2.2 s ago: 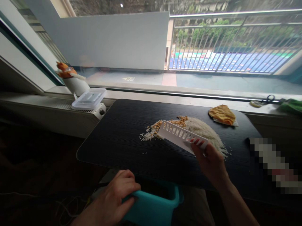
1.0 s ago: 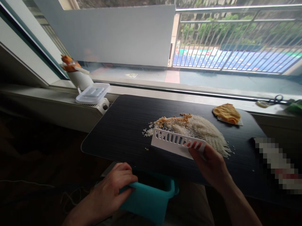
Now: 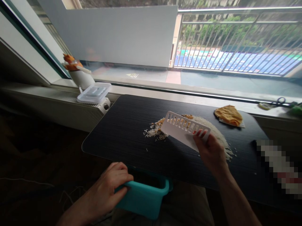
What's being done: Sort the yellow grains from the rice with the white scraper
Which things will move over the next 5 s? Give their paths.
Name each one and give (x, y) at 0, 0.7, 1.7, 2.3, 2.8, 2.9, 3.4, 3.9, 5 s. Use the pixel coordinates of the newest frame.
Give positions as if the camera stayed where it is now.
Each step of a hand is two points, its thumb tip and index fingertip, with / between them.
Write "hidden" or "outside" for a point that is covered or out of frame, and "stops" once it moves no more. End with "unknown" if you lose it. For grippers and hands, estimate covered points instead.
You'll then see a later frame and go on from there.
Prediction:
white slotted scraper: (185, 131) (180, 129) (175, 137) (170, 154) (165, 150) (176, 140) (182, 130) (182, 136) (178, 137)
yellow grains: (163, 121) (185, 117) (177, 120) (172, 122) (172, 122) (173, 121) (161, 121) (161, 122) (180, 120)
pile of white rice: (212, 132) (210, 132) (204, 132) (200, 134) (200, 134) (202, 130) (212, 132) (211, 131) (207, 132)
right hand: (195, 135)/(195, 135) (190, 133)/(190, 133) (189, 142)/(187, 140) (186, 155)/(182, 152) (180, 148)/(177, 147) (189, 143)/(187, 141) (191, 133)/(191, 133) (194, 138)/(193, 136) (190, 142)/(189, 140)

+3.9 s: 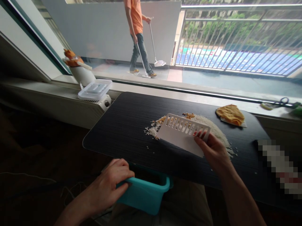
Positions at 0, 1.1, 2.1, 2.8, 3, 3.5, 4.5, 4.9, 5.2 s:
white slotted scraper: (183, 134) (179, 135) (160, 152) (191, 132) (186, 131) (184, 133) (186, 137) stops
yellow grains: (162, 119) (182, 118) (176, 119) (165, 119) (164, 119) (182, 118) (178, 119) stops
pile of white rice: (213, 130) (208, 130) (204, 133) (215, 130) (213, 130) (208, 128) stops
right hand: (195, 136)/(194, 134) (191, 140)/(190, 139) (174, 161)/(170, 156) (199, 140)/(198, 138) (195, 137)/(194, 136) (194, 139)/(192, 137) (197, 147)/(195, 143) stops

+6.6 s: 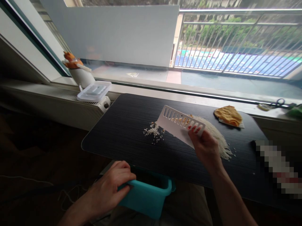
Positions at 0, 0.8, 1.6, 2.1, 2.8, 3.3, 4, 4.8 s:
white slotted scraper: (180, 126) (164, 128) (189, 131) (176, 145) (159, 135) (202, 134) (184, 130) (178, 147)
teal plastic container: (145, 194) (137, 189) (139, 190) (142, 192) (143, 194) (147, 195) stops
yellow grains: (179, 119) (183, 118) (163, 121) (175, 121) (177, 120) (173, 120) (185, 118) (176, 119)
pile of white rice: (211, 132) (202, 132) (206, 124) (204, 131) (204, 133) (213, 133) (211, 132) (204, 133)
left hand: (125, 184)/(135, 186) (118, 182)/(128, 183) (120, 183)/(128, 185) (124, 183)/(132, 185) (124, 185)/(134, 185) (127, 184)/(136, 187) (127, 185)/(137, 187) (131, 183)/(138, 186)
right hand: (189, 130)/(187, 129) (174, 129)/(172, 130) (199, 135)/(199, 132) (190, 148)/(187, 146) (167, 144)/(165, 139) (206, 142)/(207, 141) (191, 138)/(189, 137) (189, 157)/(185, 152)

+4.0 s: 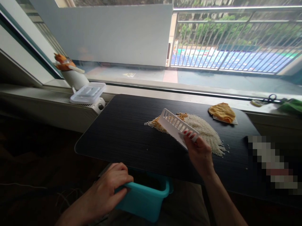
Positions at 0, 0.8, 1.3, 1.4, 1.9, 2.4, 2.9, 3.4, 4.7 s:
white slotted scraper: (177, 129) (171, 146) (174, 149) (170, 148) (153, 159) (188, 137) (188, 142) (191, 150) (171, 131)
teal plastic container: (143, 195) (143, 195) (135, 193) (135, 192) (133, 194) (143, 196) (143, 196) (143, 196) (132, 191)
yellow grains: (178, 117) (169, 119) (167, 119) (167, 119) (167, 119) (166, 118) (170, 118) (169, 118) (173, 118)
pile of white rice: (203, 130) (196, 132) (194, 132) (193, 131) (193, 132) (198, 127) (198, 128) (197, 129) (196, 129)
left hand: (122, 187)/(131, 188) (125, 185)/(133, 187) (117, 183)/(124, 187) (118, 182)/(124, 186) (114, 184)/(122, 187) (123, 187)/(131, 190) (123, 187)/(132, 188) (125, 185)/(131, 189) (115, 181)/(124, 183)
right hand: (185, 137)/(183, 135) (183, 155)/(178, 151) (185, 158)/(182, 154) (183, 158)/(180, 155) (168, 160)/(163, 158) (197, 145)/(197, 142) (198, 148)/(197, 145) (203, 159)/(201, 157) (180, 141)/(177, 137)

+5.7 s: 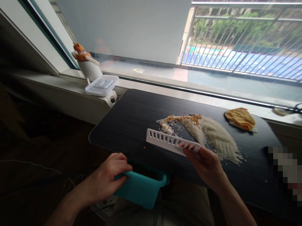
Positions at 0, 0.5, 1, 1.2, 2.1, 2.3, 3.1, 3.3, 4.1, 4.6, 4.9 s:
white slotted scraper: (172, 143) (165, 154) (197, 137) (195, 133) (186, 129) (185, 127) (160, 141) (156, 150) (195, 131) (191, 132) (187, 134)
teal plastic container: (140, 184) (139, 184) (149, 190) (149, 189) (148, 189) (148, 189) (136, 183) (135, 183) (148, 191) stops
yellow grains: (183, 118) (183, 118) (173, 118) (171, 118) (196, 118) (198, 117) (183, 118) (183, 118) (169, 119) (195, 118) (191, 118)
pile of white rice: (212, 135) (213, 135) (222, 132) (223, 132) (220, 133) (219, 132) (212, 136) (212, 137) (230, 135) (224, 132) (220, 132)
left hand: (125, 173)/(132, 176) (123, 174)/(131, 175) (131, 178)/(139, 182) (132, 178)/(140, 181) (130, 178)/(137, 181) (130, 177)/(137, 181) (122, 173)/(130, 174) (121, 172)/(128, 174) (130, 179)/(138, 183) stops
right hand: (185, 151)/(180, 149) (180, 158)/(174, 156) (204, 145)/(203, 142) (205, 142)/(203, 139) (196, 136)/(192, 133) (195, 133)/(192, 130) (174, 147)/(169, 146) (170, 153)/(165, 152) (205, 138)/(203, 135) (202, 139)/(199, 137) (198, 139)/(196, 138)

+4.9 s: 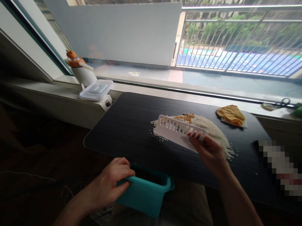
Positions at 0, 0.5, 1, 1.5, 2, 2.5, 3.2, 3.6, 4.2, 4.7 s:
white slotted scraper: (179, 133) (174, 141) (177, 143) (188, 126) (189, 131) (187, 133) (187, 135) (184, 137) (179, 148) (183, 158)
yellow grains: (182, 117) (176, 118) (177, 118) (164, 119) (164, 119) (164, 119) (164, 118) (183, 117) (176, 118) (177, 118)
pile of white rice: (208, 129) (205, 131) (205, 129) (218, 132) (219, 133) (218, 132) (217, 130) (210, 129) (204, 131) (205, 132)
right hand: (190, 137)/(188, 136) (187, 146)/(185, 145) (191, 148)/(188, 145) (196, 129)/(195, 127) (199, 134)/(198, 132) (198, 136)/(197, 134) (198, 138)/(196, 135) (196, 141)/(193, 138) (195, 154)/(193, 152) (194, 168)/(190, 163)

